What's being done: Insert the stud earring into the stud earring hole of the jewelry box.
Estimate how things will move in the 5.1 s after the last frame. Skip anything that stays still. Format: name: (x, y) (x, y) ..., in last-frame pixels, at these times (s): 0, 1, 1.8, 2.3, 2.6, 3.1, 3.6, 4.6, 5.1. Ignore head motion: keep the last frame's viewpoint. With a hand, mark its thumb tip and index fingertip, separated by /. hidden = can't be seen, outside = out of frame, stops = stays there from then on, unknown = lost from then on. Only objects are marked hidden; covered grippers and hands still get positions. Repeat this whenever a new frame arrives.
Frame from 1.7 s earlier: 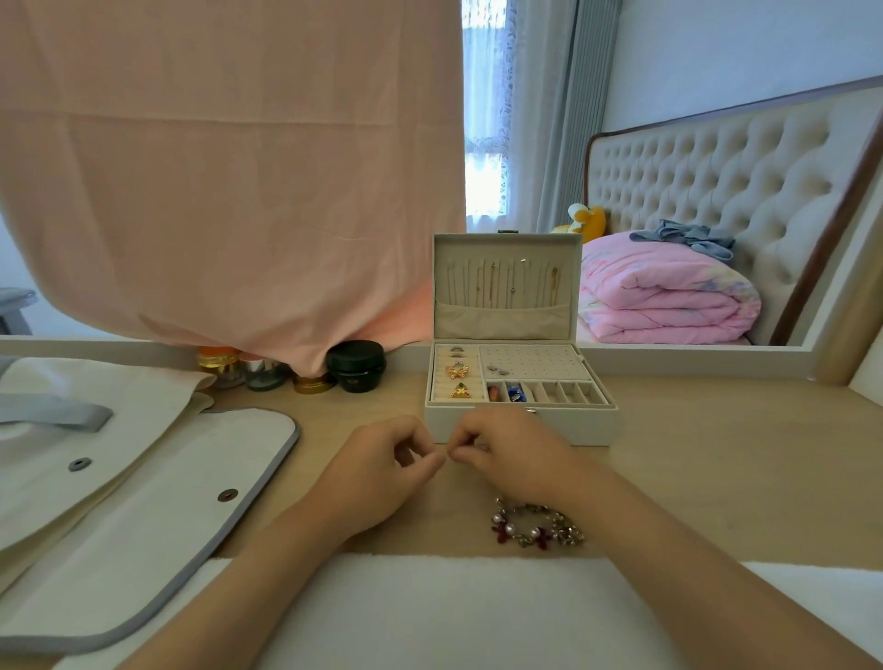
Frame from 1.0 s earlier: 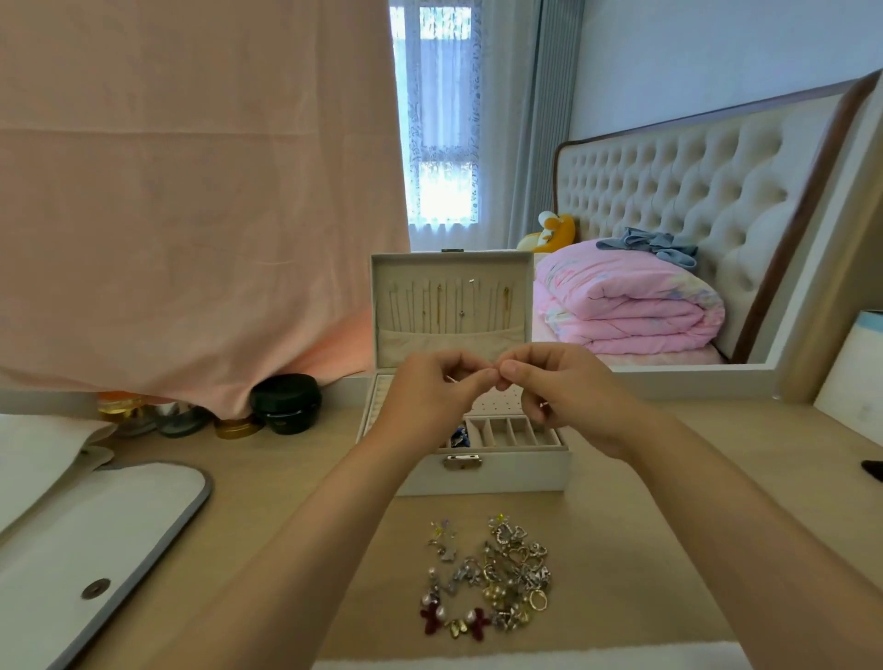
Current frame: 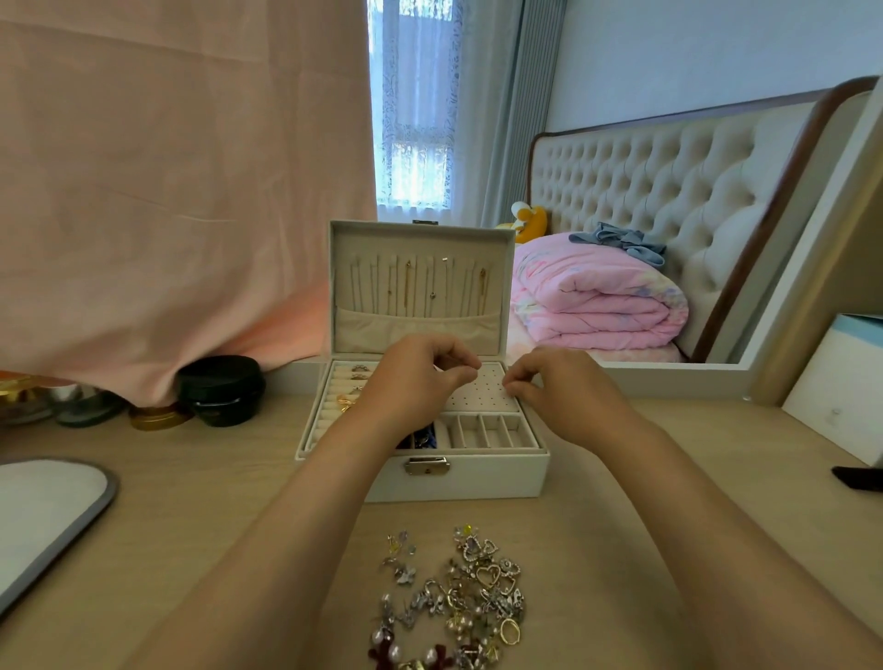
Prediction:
small silver stud earring: hidden hidden hidden hidden hidden hidden hidden (501, 566) (488, 500)
left hand: (476, 368)/(482, 366) (474, 368)/(475, 359) (487, 376)/(489, 361) (493, 400)/(490, 379) (492, 400)/(487, 377) (497, 385)/(497, 356) (485, 508)/(499, 510) (459, 553)/(475, 554) (500, 536)/(496, 494)
right hand: (508, 381)/(502, 384) (498, 372)/(489, 380) (506, 365)/(501, 366) (497, 378)/(493, 381) (512, 380)/(493, 381) (516, 383)/(498, 378) (511, 547)/(487, 537) (503, 567)/(492, 562) (487, 510)/(493, 507)

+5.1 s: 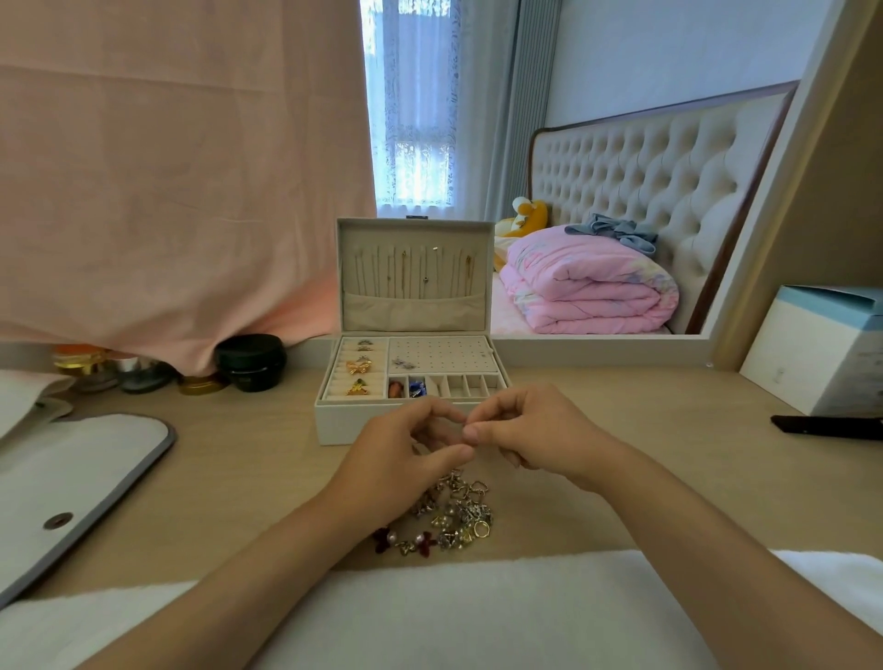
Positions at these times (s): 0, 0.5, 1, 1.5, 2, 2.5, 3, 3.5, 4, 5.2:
small silver stud earring: (465, 430) (452, 410) (439, 357) (417, 323) (395, 336) (398, 343) stops
silver dangling earring: hidden hidden hidden hidden hidden hidden hidden (393, 486) (391, 451) (417, 427)
silver dangling earring: hidden hidden hidden hidden hidden hidden hidden (384, 483) (384, 459) (400, 457)
left hand: (472, 452)/(469, 421) (448, 409)/(447, 406) (431, 352)/(440, 365) (371, 338)/(371, 308) (369, 348)/(332, 289) (362, 345)/(337, 295) (382, 397)/(389, 391) (394, 483)/(402, 472) (387, 449)/(399, 441) (402, 459)/(407, 452)
right hand: (463, 436)/(468, 433) (452, 421)/(448, 405) (439, 368)/(440, 355) (415, 319)/(409, 317) (394, 330)/(391, 334) (401, 334)/(387, 326) (392, 421)/(379, 419) (394, 485)/(394, 479) (388, 456)/(385, 451) (425, 431)/(417, 423)

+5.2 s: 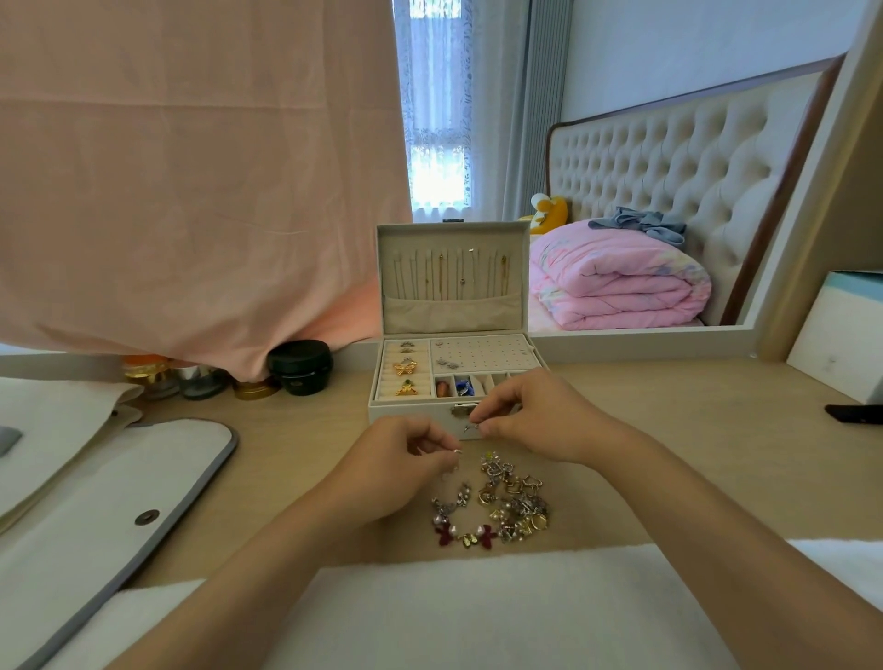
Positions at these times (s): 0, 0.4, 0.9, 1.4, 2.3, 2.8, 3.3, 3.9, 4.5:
silver dangling earring: (470, 424) (495, 382) (483, 383) (484, 388) (484, 388) (484, 388) hidden hidden hidden
silver dangling earring: (455, 453) (460, 374) (470, 339) (480, 350) (488, 367) (489, 373) (477, 382) (480, 391) (483, 388)
left hand: (457, 455)/(462, 448) (459, 371)/(459, 370) (467, 339)/(473, 339) (481, 332)/(481, 332) (475, 376)/(490, 381) (464, 353)/(482, 353) (475, 372)/(478, 364) (473, 372)/(476, 353) (475, 375)/(479, 367)
right hand: (477, 428)/(469, 420) (496, 373)/(494, 372) (490, 373)/(473, 380) (477, 346)/(477, 337) (489, 355)/(491, 370) (487, 356)/(489, 371) (478, 366)/(476, 375) (490, 370)/(472, 378) (492, 373)/(480, 378)

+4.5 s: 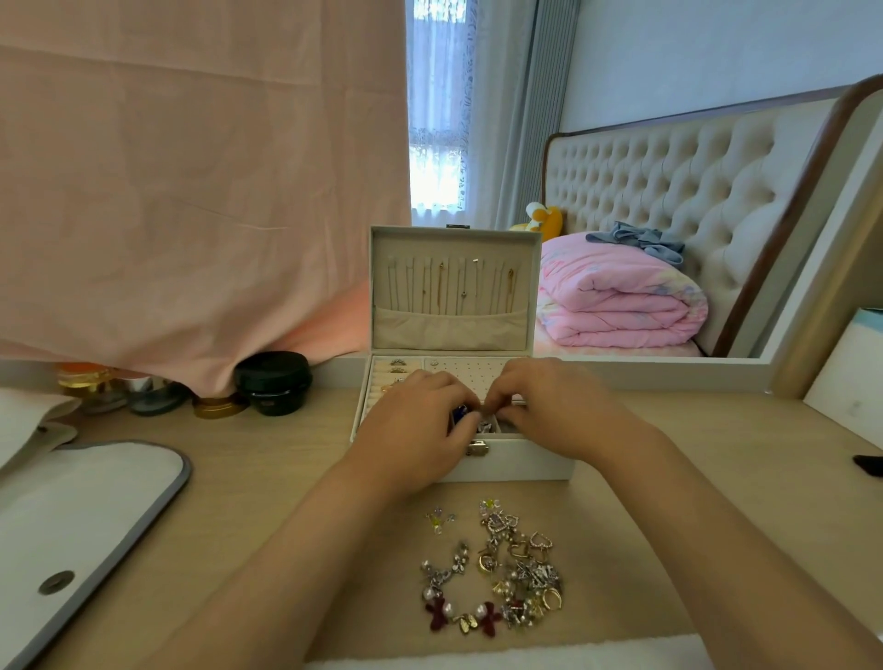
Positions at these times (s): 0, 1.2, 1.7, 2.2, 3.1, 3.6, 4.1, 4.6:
silver heart earring: (506, 524) (501, 520) (493, 517) (491, 513) (500, 465) (500, 480) (503, 479) (500, 488)
silver heart earring: (494, 524) (490, 525) (484, 519) (478, 500) (488, 459) (484, 475) (487, 474) (491, 474)
left hand: (478, 408)/(482, 397) (497, 520)/(512, 510) (493, 519)/(497, 510) (476, 499)/(496, 492) (495, 462)/(492, 463) (486, 481)/(481, 478) (481, 472)/(487, 482) (488, 468)/(494, 476)
right hand: (496, 406)/(482, 410) (511, 518)/(499, 511) (487, 516)/(486, 511) (492, 509)/(501, 515) (497, 490)/(490, 480) (506, 493)/(502, 478) (516, 479)/(496, 475) (507, 493)/(499, 499)

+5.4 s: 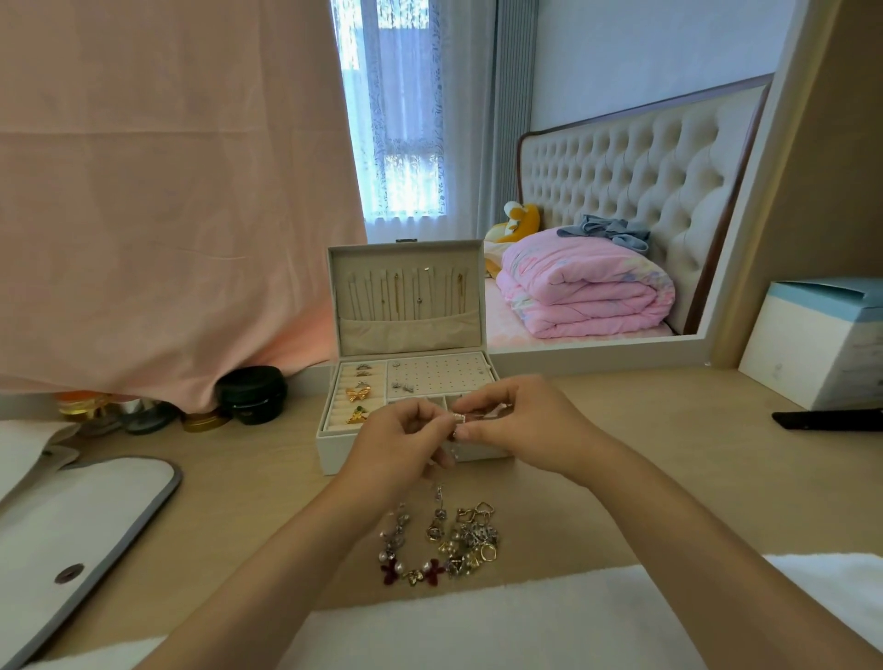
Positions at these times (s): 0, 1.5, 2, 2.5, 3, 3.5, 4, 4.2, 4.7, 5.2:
silver heart earring: (459, 420) (496, 396) (494, 403) (492, 409) (492, 409) (492, 409) hidden hidden hidden hidden
silver heart earring: (454, 426) (487, 392) (480, 400) hidden hidden hidden hidden hidden hidden hidden
gold heart hoop earring: (484, 511) (484, 511) (484, 511) (484, 511) (484, 511) (482, 500) (477, 437) (490, 404) (507, 392) (495, 396)
gold heart hoop earring: (465, 517) (465, 517) (465, 517) (465, 517) (465, 517) (472, 517) (458, 448) (480, 413) (504, 403) (490, 403)
left hand: (451, 416)/(454, 428) (487, 383)/(490, 385) (485, 398)/(484, 386) (474, 396)/(478, 390) (458, 482)/(474, 475) (467, 518)/(478, 506) (457, 444)/(457, 444) (479, 413)/(480, 414) (506, 396)/(501, 397) (487, 392)/(492, 395)
right hand: (456, 432)/(453, 408) (497, 385)/(490, 388) (490, 394)/(482, 392) (487, 392)/(476, 401) (491, 507)/(467, 493) (487, 498)/(485, 490) (484, 442)/(480, 432) (494, 403)/(488, 397) (510, 383)/(505, 383) (495, 386)/(492, 388)

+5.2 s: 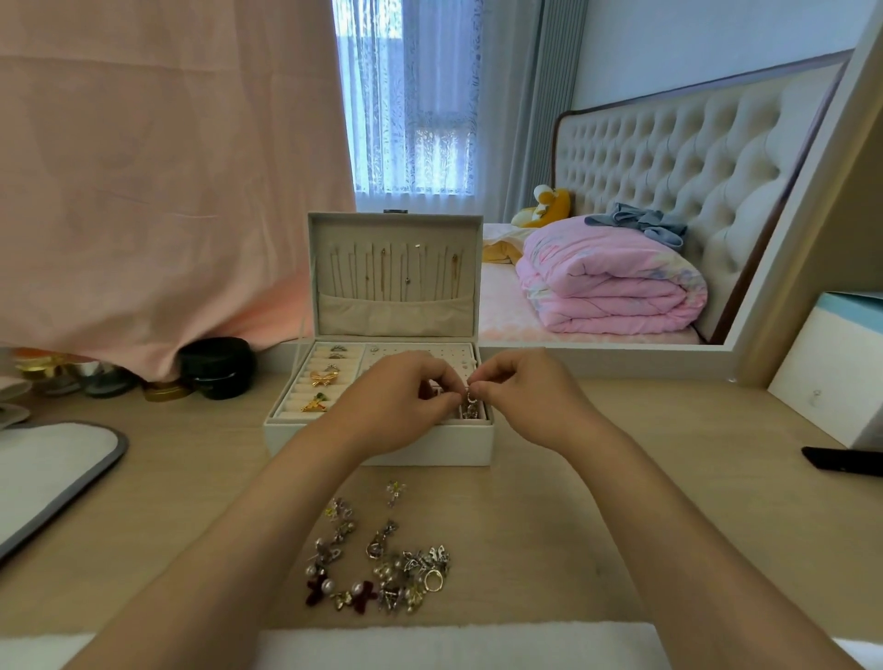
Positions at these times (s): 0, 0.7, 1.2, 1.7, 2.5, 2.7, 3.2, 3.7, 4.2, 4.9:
yellow and clear crystal earring: (395, 492) (395, 492) (395, 492) (397, 488) (397, 483) (391, 479) (443, 387) (453, 400) (442, 412) hidden
yellow and clear crystal earring: (337, 508) hidden hidden (344, 499) (333, 504) (340, 479) (369, 408) (430, 368) (439, 378) (437, 405)
left hand: (460, 392)/(466, 397) (467, 408)/(473, 400) (400, 423)/(397, 426) (348, 482)/(368, 479) (329, 499)/(335, 491) (338, 472)/(341, 465) (362, 391)/(379, 395) (431, 360)/(432, 356) (436, 374)/(436, 367) (427, 397)/(435, 393)
right hand: (473, 386)/(468, 388) (475, 395)/(459, 405) (407, 437)/(402, 444) (394, 484)/(368, 467) (396, 466)/(368, 472) (398, 470)/(361, 470) (454, 389)/(428, 364) (460, 393)/(439, 370) (450, 386)/(439, 361) (441, 394)/(432, 394)

